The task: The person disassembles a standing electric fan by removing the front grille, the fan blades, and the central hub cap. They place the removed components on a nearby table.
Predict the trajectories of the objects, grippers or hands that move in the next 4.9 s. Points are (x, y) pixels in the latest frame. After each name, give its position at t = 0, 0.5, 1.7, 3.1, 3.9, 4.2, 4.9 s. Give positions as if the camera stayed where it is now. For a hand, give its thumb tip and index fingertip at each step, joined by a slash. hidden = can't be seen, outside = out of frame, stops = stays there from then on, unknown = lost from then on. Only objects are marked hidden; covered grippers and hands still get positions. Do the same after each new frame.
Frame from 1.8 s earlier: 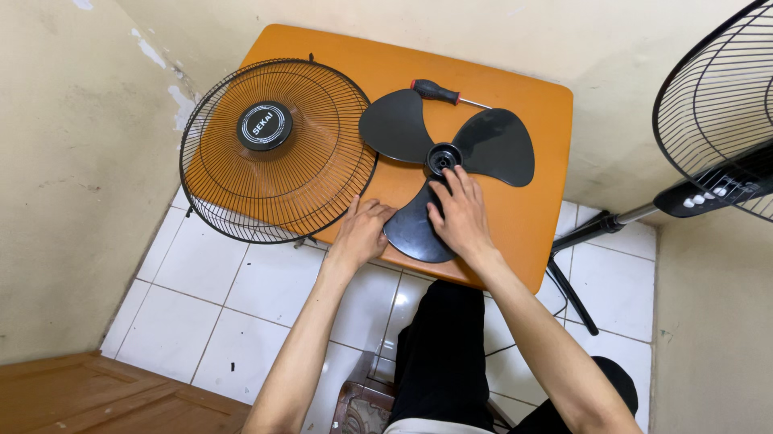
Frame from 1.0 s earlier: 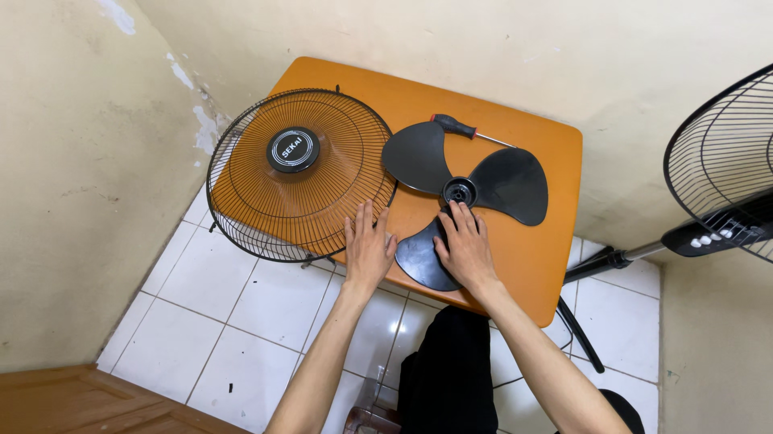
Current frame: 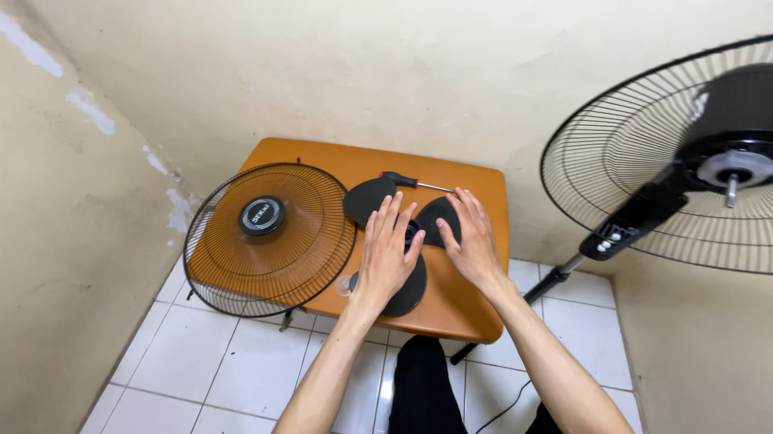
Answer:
grey plastic locking nut: (734, 169) (734, 169) (683, 161) (679, 165) (668, 158) (660, 155) (671, 160)
left hand: (421, 234)/(411, 204) (570, 213)/(586, 166) (667, 150)/(631, 181) (644, 153)/(642, 186) (690, 157)/(612, 172) (680, 156)/(610, 173) (668, 144)/(624, 173)
right hand: (441, 225)/(451, 197) (633, 213)/(640, 204) (698, 157)/(649, 180) (665, 155)/(669, 188) (691, 162)/(629, 173) (685, 162)/(623, 174) (678, 153)/(648, 179)

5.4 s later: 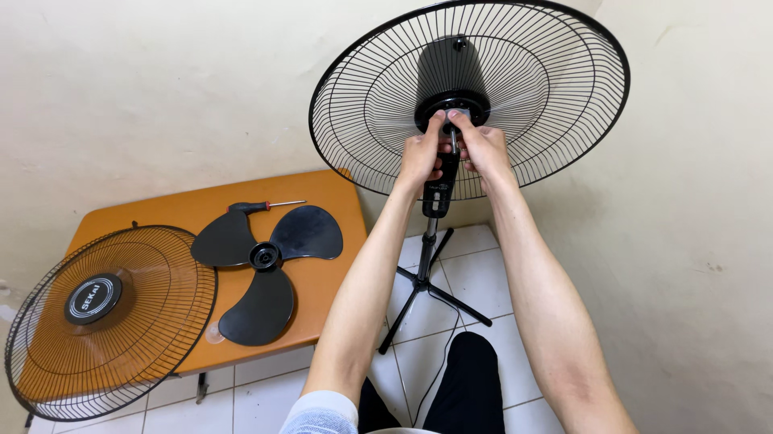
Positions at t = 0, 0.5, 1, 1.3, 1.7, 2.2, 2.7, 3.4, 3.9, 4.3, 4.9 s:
left hand: (440, 115)/(448, 148) (431, 131)/(448, 149) (428, 111)/(437, 136) (432, 107)/(435, 133) (436, 110)/(436, 127) (435, 105)/(438, 141) (444, 106)/(436, 138) (437, 110)/(443, 137) (446, 104)/(439, 132) (447, 102)/(438, 138) (438, 113)/(435, 131)
right hand: (455, 113)/(462, 142) (443, 119)/(482, 122) (445, 132)/(477, 109) (472, 102)/(471, 118) (478, 109)/(454, 126) (450, 119)/(469, 125) (451, 119)/(470, 123) (455, 106)/(475, 117) (479, 102)/(457, 120) (462, 105)/(475, 117) (475, 108)/(465, 128)

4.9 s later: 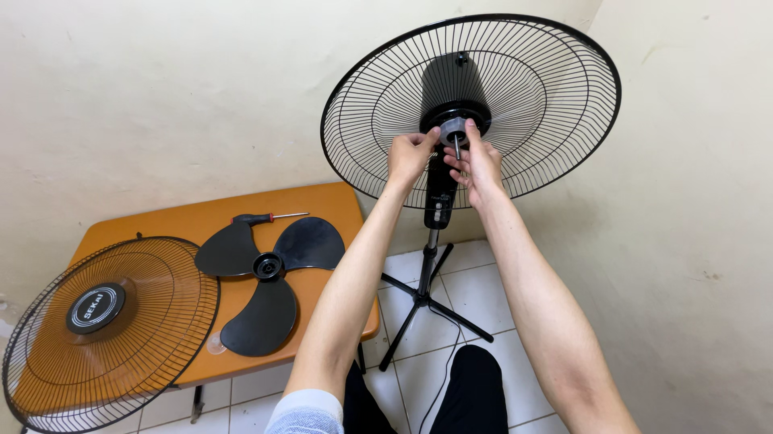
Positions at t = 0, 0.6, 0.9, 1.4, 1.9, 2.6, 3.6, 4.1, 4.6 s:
left hand: (437, 128)/(434, 145) (442, 122)/(440, 149) (447, 126)/(447, 153) (436, 125)/(439, 149) (435, 120)/(443, 150) (442, 120)/(448, 154) (458, 113)/(436, 152) (457, 122)/(436, 158) (433, 130)/(440, 141)
right hand: (471, 123)/(463, 142) (474, 122)/(471, 138) (467, 122)/(471, 139) (471, 123)/(462, 142) (467, 123)/(473, 134) (471, 121)/(466, 143) (479, 123)/(459, 145) (471, 125)/(462, 141) (446, 118)/(474, 119)

